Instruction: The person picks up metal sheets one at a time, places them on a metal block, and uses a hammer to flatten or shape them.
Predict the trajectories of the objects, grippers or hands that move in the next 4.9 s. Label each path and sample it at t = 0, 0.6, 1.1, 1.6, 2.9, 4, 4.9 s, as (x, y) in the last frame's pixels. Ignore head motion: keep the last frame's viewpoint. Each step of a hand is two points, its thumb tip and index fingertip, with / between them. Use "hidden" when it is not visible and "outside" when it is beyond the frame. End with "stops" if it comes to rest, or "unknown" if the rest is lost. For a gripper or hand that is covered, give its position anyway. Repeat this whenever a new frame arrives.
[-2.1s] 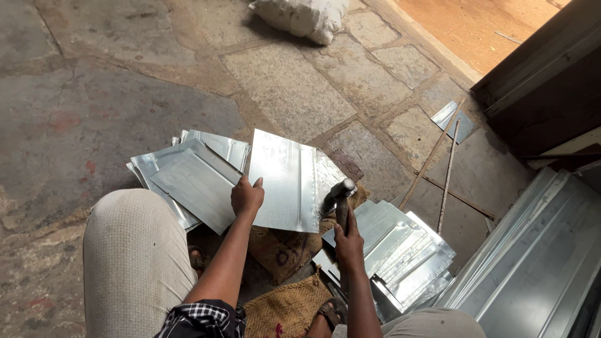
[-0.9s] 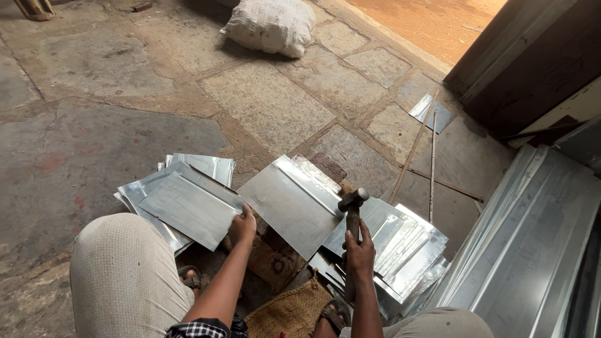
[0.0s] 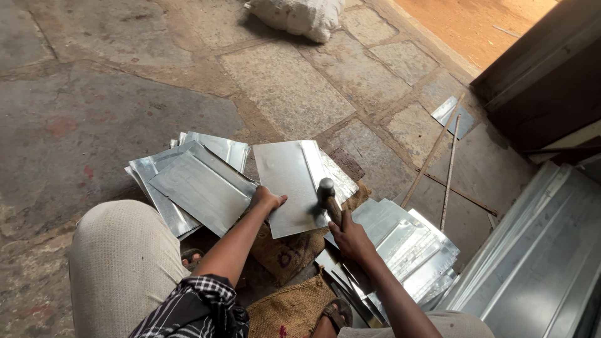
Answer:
hammer with wooden handle: (334, 212) (351, 196) (338, 185) (335, 193) (336, 196) (349, 201) (337, 214)
ridged galvanized metal sheet: (290, 187) (293, 174) (286, 174) (284, 171) stops
left hand: (287, 197)/(262, 193) (289, 184)/(258, 180) (281, 183)/(254, 181) (282, 181)/(252, 180) (281, 179)/(251, 179) stops
right hand: (331, 223)/(339, 221) (343, 202)/(355, 184) (331, 191)/(343, 166) (332, 198)/(340, 175) (333, 202)/(341, 179) (338, 208)/(349, 186) (332, 224)/(341, 204)

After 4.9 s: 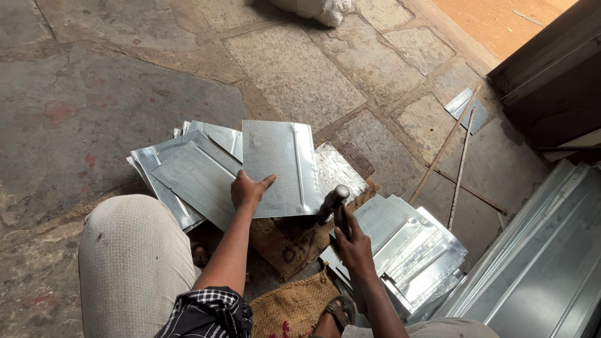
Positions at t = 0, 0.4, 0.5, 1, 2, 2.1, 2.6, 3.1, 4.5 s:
hammer with wooden handle: (341, 219) (367, 196) (349, 205) (341, 210) (351, 212) (356, 208) (352, 209) (339, 214) (347, 211)
ridged galvanized metal sheet: (280, 169) (289, 191) (290, 191) (289, 189) (290, 187) (291, 185) (288, 183) (286, 181) (286, 220)
left hand: (277, 178)/(246, 176) (284, 201)/(252, 198) (284, 201)/(252, 198) (286, 200)/(252, 196) (286, 196)/(255, 197) (286, 196)/(255, 197) (284, 192)/(254, 195) (283, 191)/(253, 194) (278, 220)/(247, 225)
right hand: (335, 229)/(345, 207) (355, 205)/(370, 179) (342, 209)/(354, 185) (337, 215)/(348, 193) (345, 221)/(354, 198) (346, 220)/(356, 198) (341, 218)/(350, 195) (334, 221)/(344, 200) (340, 215)/(350, 194)

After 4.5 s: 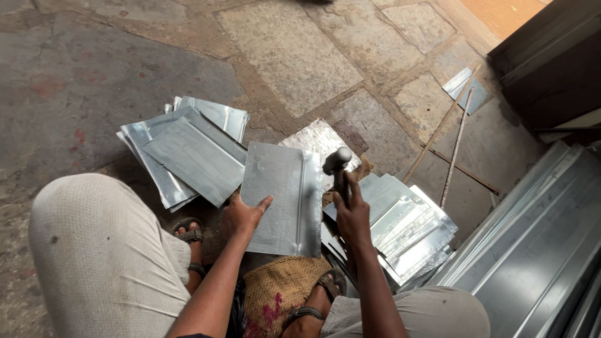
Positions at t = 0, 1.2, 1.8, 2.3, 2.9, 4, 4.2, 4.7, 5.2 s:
hammer with wooden handle: (342, 190) (344, 190) (336, 195) (337, 186) (350, 183) (324, 192) (328, 195) (335, 207) (339, 213)
ridged galvanized metal sheet: (281, 199) (281, 191) (281, 187) (280, 189) (276, 176) (274, 171) (274, 172) (265, 177) (274, 180)
left hand: (272, 199)/(242, 203) (272, 192)/(242, 199) (273, 190)/(241, 196) (270, 189)/(240, 195) (267, 177)/(243, 189) (266, 174)/(242, 188) (265, 174)/(241, 188) (239, 174)/(230, 188) (243, 171)/(229, 186)
right hand: (335, 194)/(345, 173) (336, 194)/(347, 176) (330, 195)/(343, 173) (330, 188)/(340, 167) (341, 192)/(354, 169) (320, 198)/(327, 177) (320, 205)/(328, 185) (328, 215)/(337, 195) (332, 217)/(342, 198)

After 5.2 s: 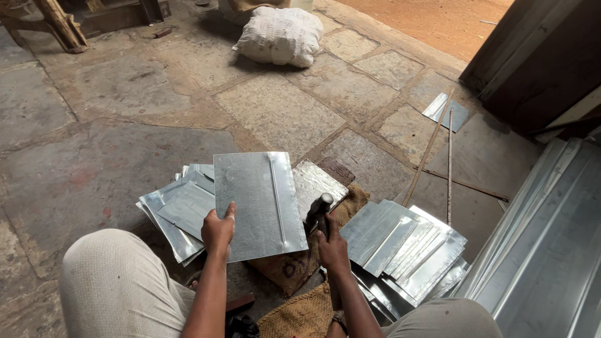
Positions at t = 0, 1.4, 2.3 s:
ridged galvanized metal sheet: (259, 205) (370, 228) (370, 228)
ridged galvanized metal sheet: (191, 207) (191, 207) (212, 208)
left hand: (233, 202)/(225, 218) (243, 167)/(240, 170) (215, 220)/(201, 243)

